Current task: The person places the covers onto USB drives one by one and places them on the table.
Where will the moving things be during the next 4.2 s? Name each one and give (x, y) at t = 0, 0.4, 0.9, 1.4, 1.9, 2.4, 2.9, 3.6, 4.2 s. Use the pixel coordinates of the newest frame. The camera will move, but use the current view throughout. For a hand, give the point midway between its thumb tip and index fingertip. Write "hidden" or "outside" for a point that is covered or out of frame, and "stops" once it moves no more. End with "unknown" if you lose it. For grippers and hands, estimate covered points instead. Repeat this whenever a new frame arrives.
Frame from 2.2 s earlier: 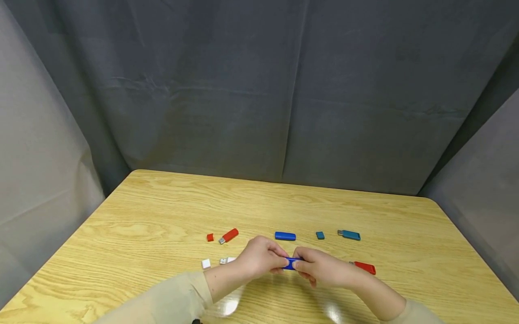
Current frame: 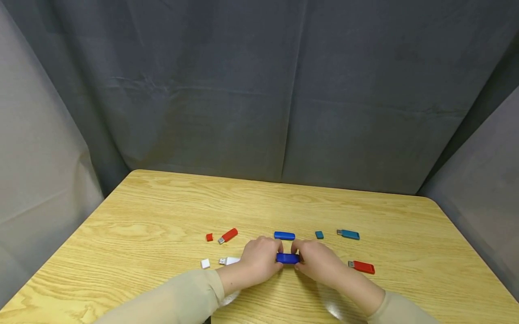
right hand: (300, 259) (302, 261) (303, 261) (302, 262) (301, 264) (301, 264) (300, 264) (301, 262) (343, 236)

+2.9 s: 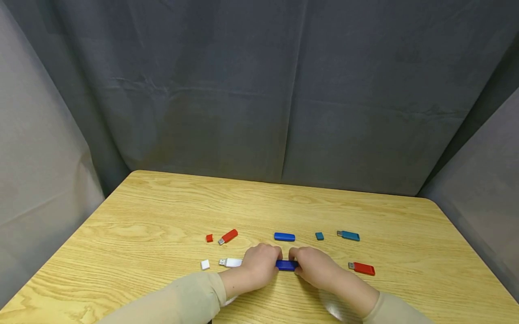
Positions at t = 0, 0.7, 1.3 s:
right hand: (300, 265) (301, 263) (343, 237)

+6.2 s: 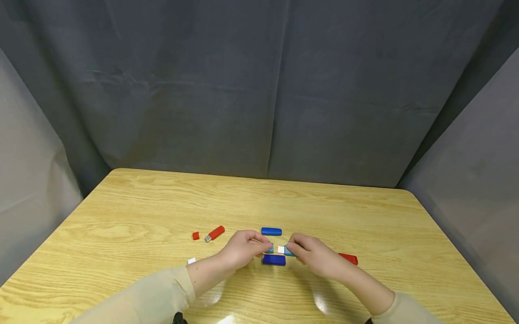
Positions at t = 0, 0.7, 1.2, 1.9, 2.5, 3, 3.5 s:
teal USB cap: (270, 248) (272, 251) (276, 254) stops
left hand: (278, 243) (281, 247) (284, 249) (284, 247) (288, 249) stops

